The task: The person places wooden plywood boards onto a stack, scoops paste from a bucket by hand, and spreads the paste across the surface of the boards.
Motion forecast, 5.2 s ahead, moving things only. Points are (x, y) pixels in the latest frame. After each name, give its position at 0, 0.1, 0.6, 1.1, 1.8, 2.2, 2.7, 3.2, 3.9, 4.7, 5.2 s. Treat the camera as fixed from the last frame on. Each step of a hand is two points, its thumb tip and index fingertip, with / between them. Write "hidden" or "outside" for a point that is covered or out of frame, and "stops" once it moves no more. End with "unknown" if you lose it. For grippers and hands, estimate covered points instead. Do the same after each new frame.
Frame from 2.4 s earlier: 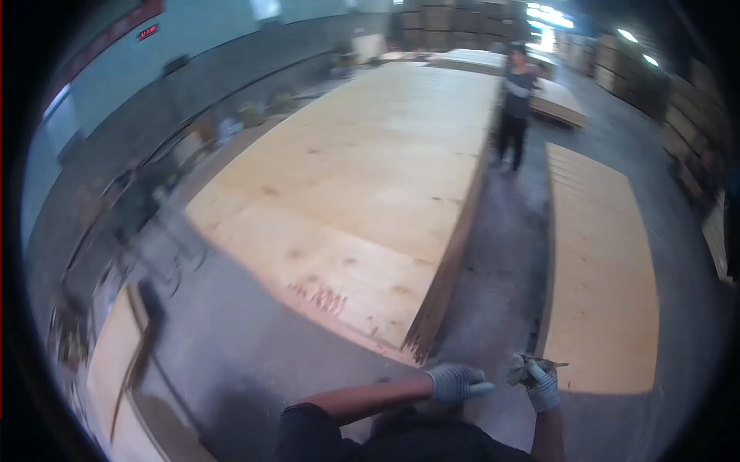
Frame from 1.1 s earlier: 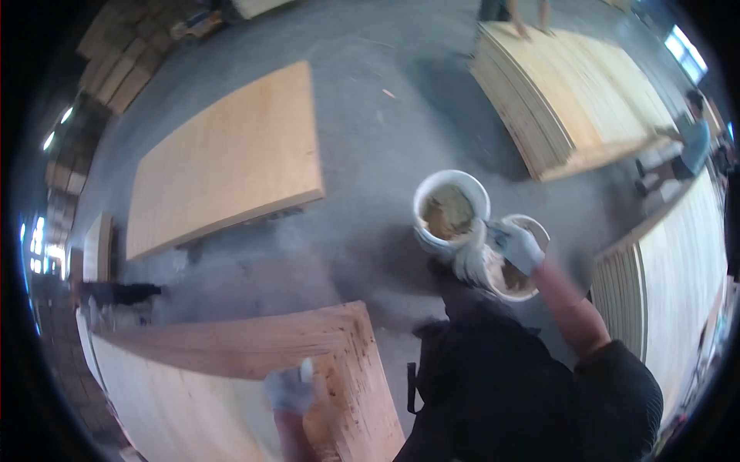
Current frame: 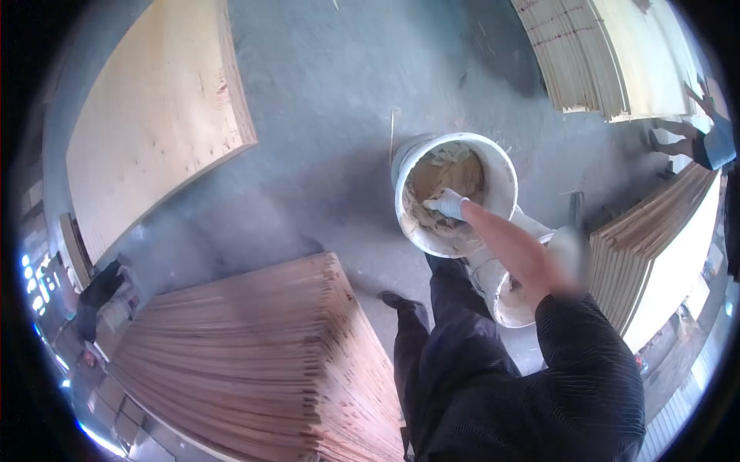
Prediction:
putty scraper: (432, 206) (443, 210) (473, 440) outside outside outside outside outside outside outside outside
left hand: (321, 459)/(318, 459) (318, 459)/(317, 461) (379, 455)/(406, 427) outside outside outside outside outside outside outside outside
right hand: (424, 203)/(426, 207) (431, 205)/(433, 208) (508, 442)/(492, 428) outside outside outside outside outside outside outside outside

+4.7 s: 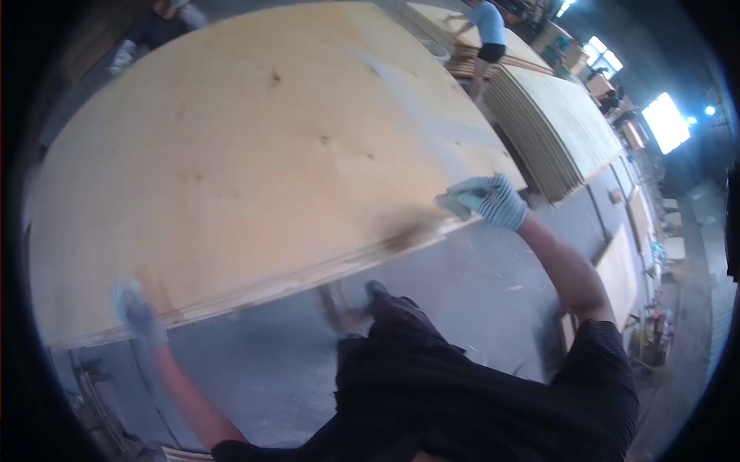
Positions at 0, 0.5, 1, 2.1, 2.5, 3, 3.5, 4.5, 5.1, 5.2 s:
putty scraper: (456, 203) (314, 160) (278, 72) (169, 112) (176, 101) (168, 258) (139, 277) (101, 248) (74, 248) (77, 241)
left hand: (138, 292)/(128, 286) (128, 283)/(121, 277) (133, 280)/(121, 271) (153, 314)/(140, 292) (156, 312)/(152, 299) (138, 361)/(128, 343) (139, 383)/(142, 376) (52, 320)/(49, 311) (50, 308)/(50, 303) (49, 308)/(49, 303)
right hand: (460, 198)/(452, 195) (318, 167)/(313, 162) (275, 58)/(281, 57) (168, 101)/(170, 94) (174, 99)/(174, 96) (166, 259)/(165, 247) (136, 275)/(136, 256) (100, 252)/(102, 247) (70, 243)/(73, 233) (74, 241)/(77, 231)

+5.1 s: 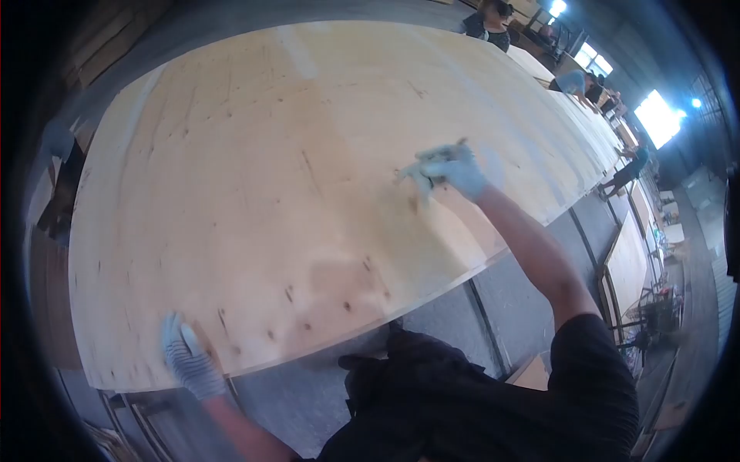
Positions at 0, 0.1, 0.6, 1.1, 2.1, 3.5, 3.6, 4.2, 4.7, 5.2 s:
putty scraper: (422, 178) (399, 172) (319, 48) (320, 125) (240, 385) (78, 347) (92, 382) (69, 362) (57, 261) (53, 232)
left hand: (184, 330)/(176, 319) (182, 332)/(175, 320) (159, 308)/(152, 296) (158, 317)/(155, 306) (99, 406)/(92, 395) (73, 368)/(66, 352) (76, 376)/(69, 358) unknown
right hand: (426, 166)/(422, 155) (398, 170)/(393, 159) (321, 47)/(315, 46) (324, 130)/(319, 126) (237, 386)/(230, 373) (80, 352)/(75, 343) (96, 389)/(89, 380) (70, 369)/(70, 363) (53, 251)/(58, 249) (51, 229)/(55, 227)

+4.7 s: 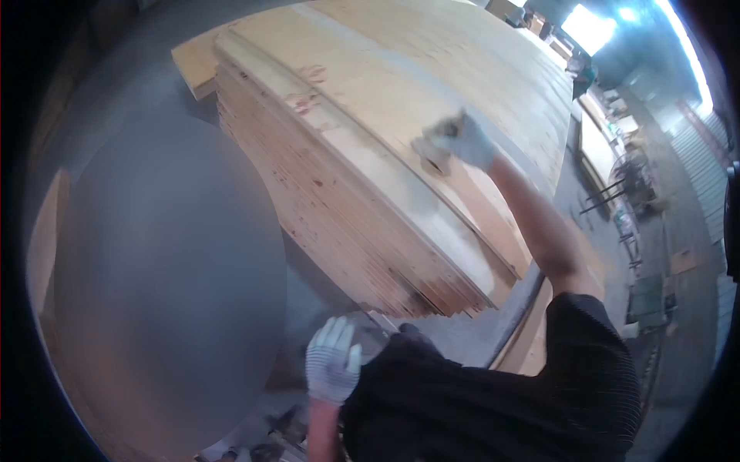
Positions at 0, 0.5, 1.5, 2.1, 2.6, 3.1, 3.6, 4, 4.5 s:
putty scraper: (434, 151) (269, 168) (159, 54) (160, 25) (172, 31) (197, 37) (187, 39) (182, 31) (188, 31)
left hand: (354, 349)/(350, 329) (225, 228)/(229, 218) (119, 127)/(119, 134) (127, 81)/(126, 87) (169, 25)/(170, 25) (217, 24)/(221, 21) stops
right hand: (431, 137)/(433, 135) (275, 158)/(280, 155) (163, 49)/(163, 50) (162, 22)/(163, 23) (174, 29)/(175, 31) (198, 36)/(199, 37) (186, 39)/(189, 39) (181, 31)/(182, 31) (187, 32)/(189, 31)

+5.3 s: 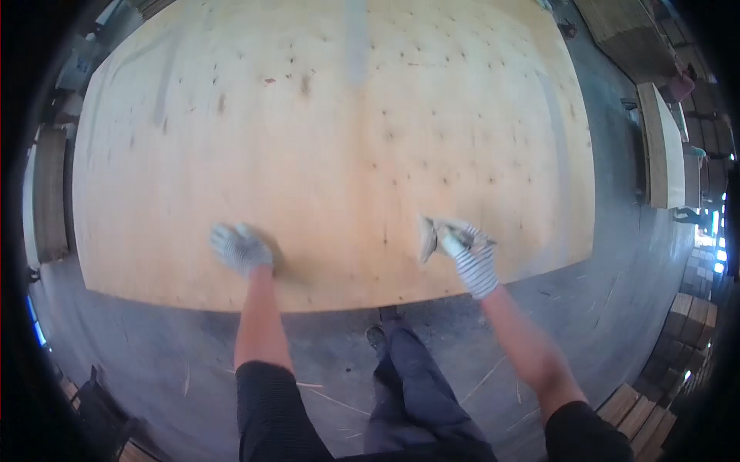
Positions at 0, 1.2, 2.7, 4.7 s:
putty scraper: (434, 237) (274, 325) (126, 301) (79, 297)
left hand: (243, 225)/(219, 226) (220, 292)/(207, 269) (113, 287)/(107, 271) (91, 348)/(93, 348)
right hand: (443, 233)/(438, 221) (278, 329)/(274, 321) (127, 306)/(127, 300) (79, 296)/(79, 293)

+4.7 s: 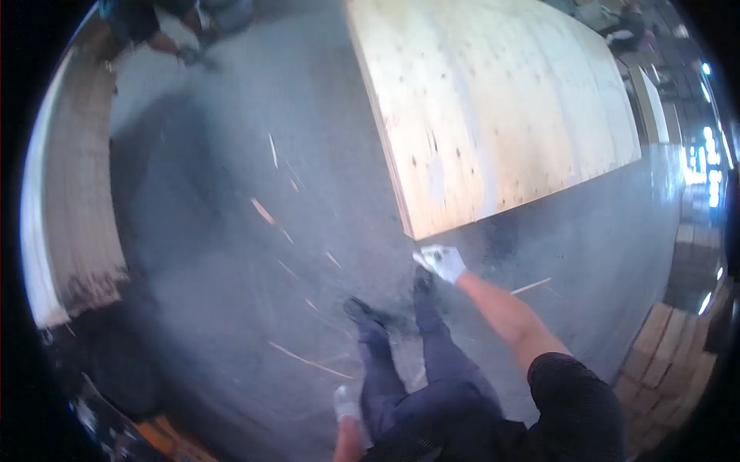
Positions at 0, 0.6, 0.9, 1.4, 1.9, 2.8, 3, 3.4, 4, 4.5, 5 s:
putty scraper: (423, 258) (356, 130) outside outside outside outside hidden hidden hidden outside outside
large plywood board: (509, 104) (509, 104) (509, 104) outside outside hidden hidden hidden hidden hidden hidden
left hand: (351, 388)/(350, 388) (323, 95)/(335, 99) (270, 6)/(269, 13) outside outside outside outside unknown
right hand: (424, 257)/(423, 251) (359, 122)/(354, 120) outside outside outside outside unknown

